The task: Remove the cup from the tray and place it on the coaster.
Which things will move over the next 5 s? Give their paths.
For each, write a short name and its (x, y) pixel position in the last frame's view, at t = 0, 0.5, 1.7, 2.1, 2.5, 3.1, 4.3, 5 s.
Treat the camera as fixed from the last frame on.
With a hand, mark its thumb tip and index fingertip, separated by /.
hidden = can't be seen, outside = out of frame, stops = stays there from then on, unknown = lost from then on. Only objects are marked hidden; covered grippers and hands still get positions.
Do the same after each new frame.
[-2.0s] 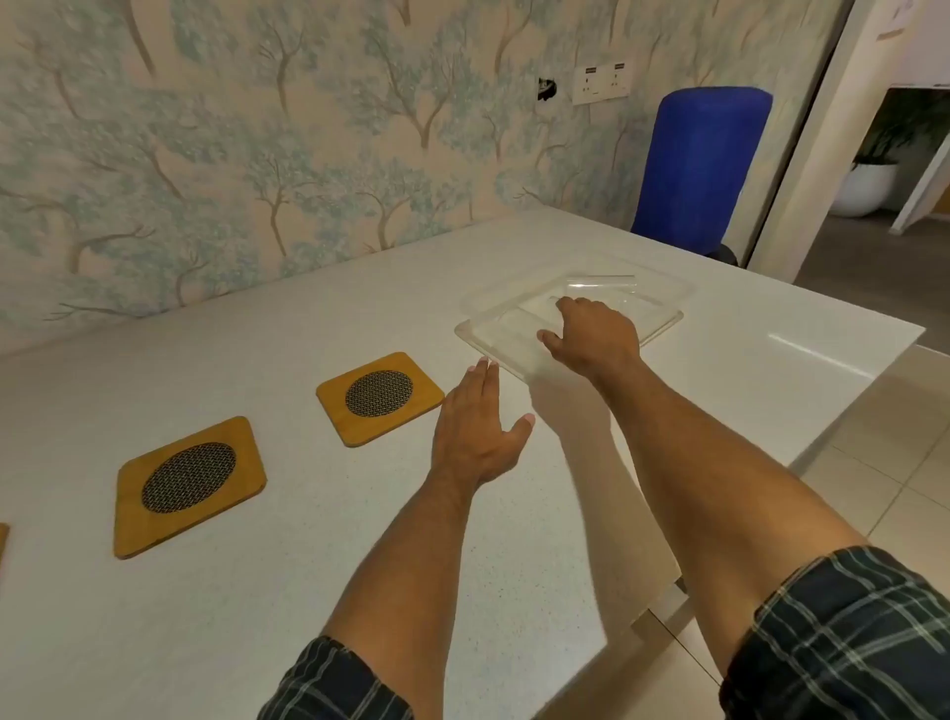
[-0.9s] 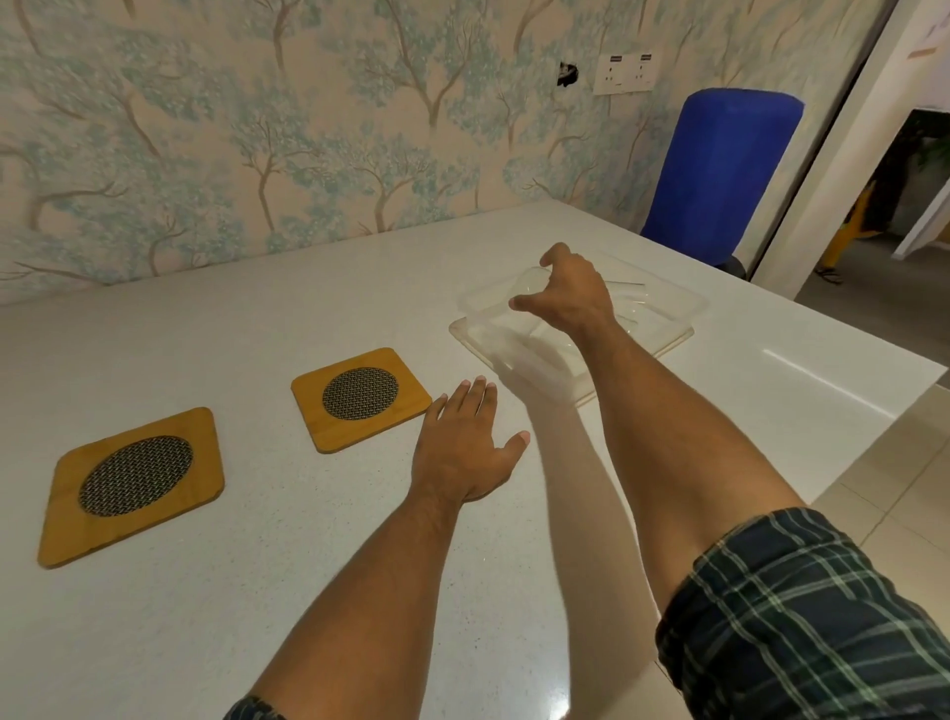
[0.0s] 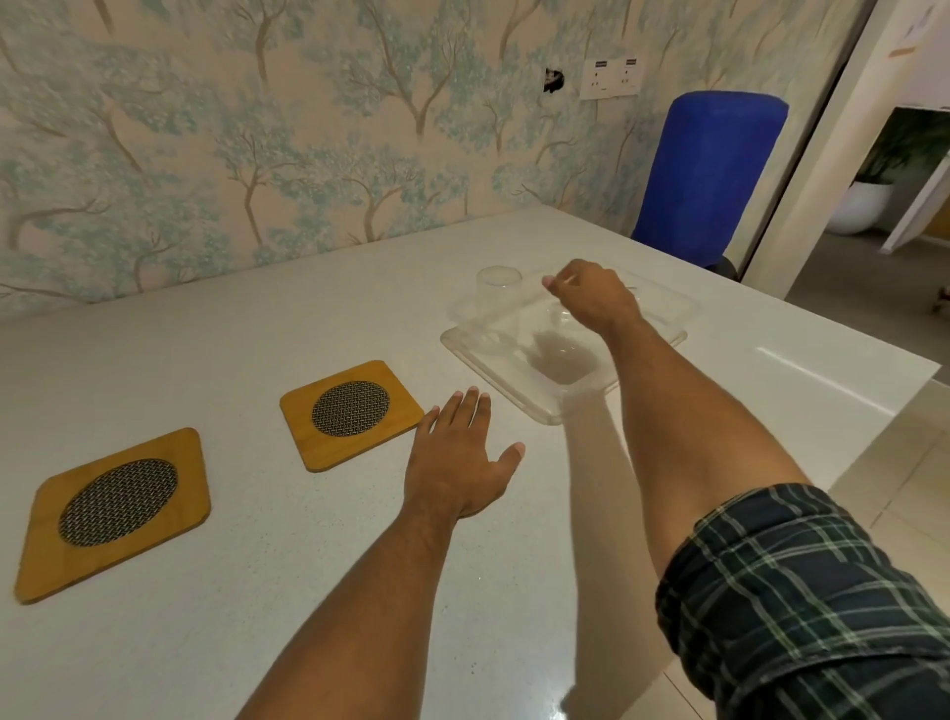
clear glass cup: (582, 318) (583, 315) (546, 283) (545, 291) stops
clear glass cup: (609, 297) (609, 297) (609, 297) (591, 296) (591, 309) (605, 286) (596, 276) (598, 283)
right hand: (543, 276)/(562, 279) (580, 359)/(587, 313) (540, 296)/(554, 252) (599, 322)/(599, 281) (593, 333)/(604, 294) (583, 303)/(634, 267) (601, 300)/(619, 248) (484, 259)/(503, 243)

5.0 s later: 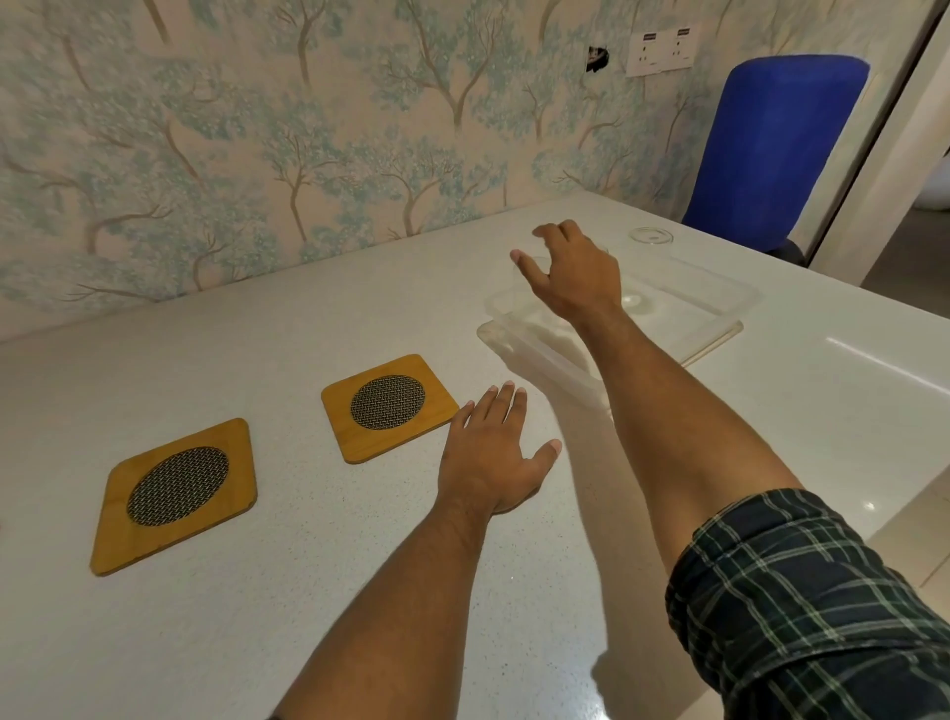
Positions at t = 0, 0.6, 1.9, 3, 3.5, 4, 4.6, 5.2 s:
clear glass cup: (534, 294) (536, 297) (490, 262) outside outside outside outside outside
left hand: (552, 437)/(518, 385) (554, 436)/(518, 384) (454, 465)/(429, 395) outside outside outside outside (391, 499)/(359, 434)
right hand: (520, 249)/(540, 232) (508, 284)/(538, 255) (450, 276)/(474, 216) outside outside outside (77, 488)/(77, 434) (438, 366)/(462, 329)

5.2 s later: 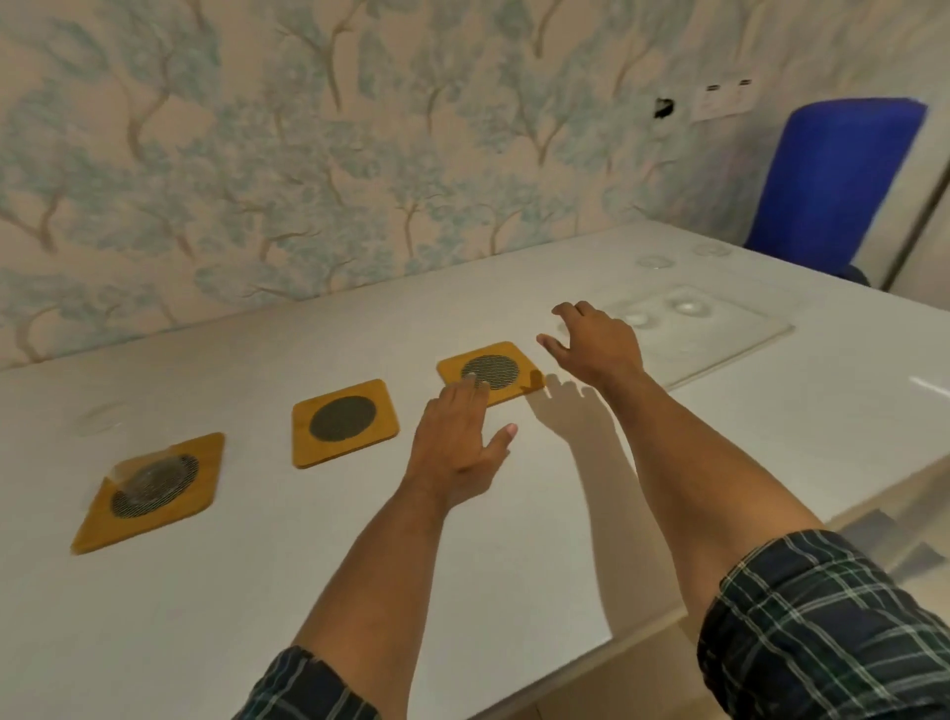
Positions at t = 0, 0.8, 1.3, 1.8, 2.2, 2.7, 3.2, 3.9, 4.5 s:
clear glass cup: (646, 292) (646, 292) (646, 292) (643, 292) (644, 293) (620, 278) (469, 339) (323, 393) (326, 387)
left hand: (509, 424)/(482, 382) (641, 408)/(605, 368) (645, 410)/(611, 372) (643, 411)/(609, 373) (629, 405)/(605, 381) (580, 424)/(561, 396) (423, 448)/(398, 409) (330, 489)/(284, 468) (331, 488)/(285, 468)
right hand: (542, 336)/(559, 312) (648, 277)/(686, 261) (626, 271)/(656, 240) (628, 282)/(655, 262) (629, 290)/(655, 263) (590, 282)/(615, 245) (444, 343)/(464, 302) (295, 395)/(316, 350) (297, 387)/(322, 328)

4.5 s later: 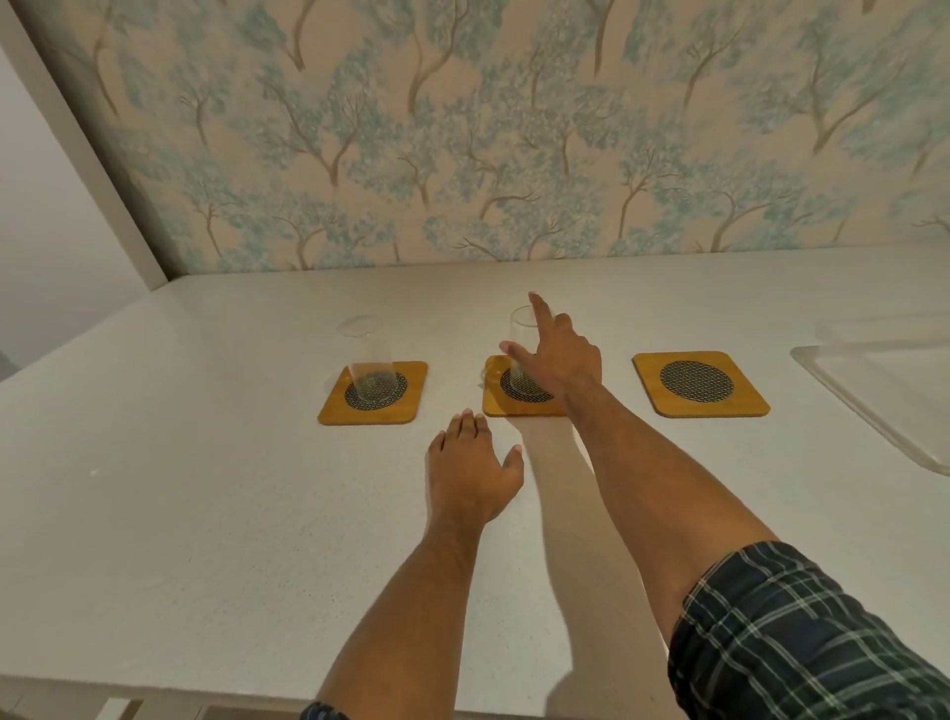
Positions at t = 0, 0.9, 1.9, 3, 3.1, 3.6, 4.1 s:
clear glass cup: outside outside outside outside outside (728, 342) (697, 349)
left hand: (514, 444)/(475, 411) (727, 435)/(714, 400) (912, 472)/(865, 415) (882, 473)/(850, 433) (865, 482)/(836, 446) (621, 451)/(590, 406) (573, 465)/(541, 418)
right hand: (505, 342)/(540, 292) (894, 376)/(927, 345) outside outside (935, 317)/outside (704, 335)/(749, 297) (675, 336)/(716, 302)

